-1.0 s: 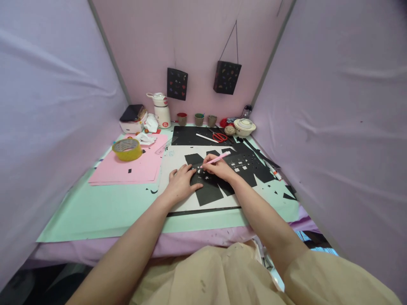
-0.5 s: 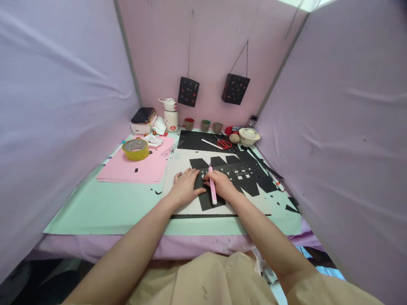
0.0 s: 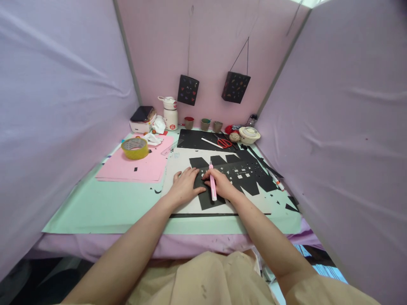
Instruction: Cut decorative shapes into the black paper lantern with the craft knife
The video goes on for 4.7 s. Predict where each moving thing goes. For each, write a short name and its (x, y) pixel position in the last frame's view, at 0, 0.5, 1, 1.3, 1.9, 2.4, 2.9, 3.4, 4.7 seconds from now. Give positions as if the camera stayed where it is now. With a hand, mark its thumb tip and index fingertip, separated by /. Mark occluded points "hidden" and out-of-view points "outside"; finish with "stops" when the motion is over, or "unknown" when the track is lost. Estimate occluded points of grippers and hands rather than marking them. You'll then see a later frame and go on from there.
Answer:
pink craft knife: (212, 184) (212, 183) (229, 174) (229, 171) (227, 172) (226, 175) (230, 173) (218, 183) (247, 171)
left hand: (204, 187)/(201, 173) (203, 179)/(200, 167) (203, 177)/(195, 163) (199, 175)/(186, 156) (199, 174)/(187, 156) (199, 175)/(187, 157) (200, 175)/(188, 157) (199, 173)/(190, 159) (201, 173)/(193, 156)
right hand: (206, 182)/(206, 180) (206, 184)/(207, 180) (216, 169)/(211, 168) (216, 170)/(216, 174) (214, 171)/(213, 173) (213, 173)/(212, 176) (217, 170)/(216, 174) (210, 178)/(208, 176) (246, 158)/(247, 158)

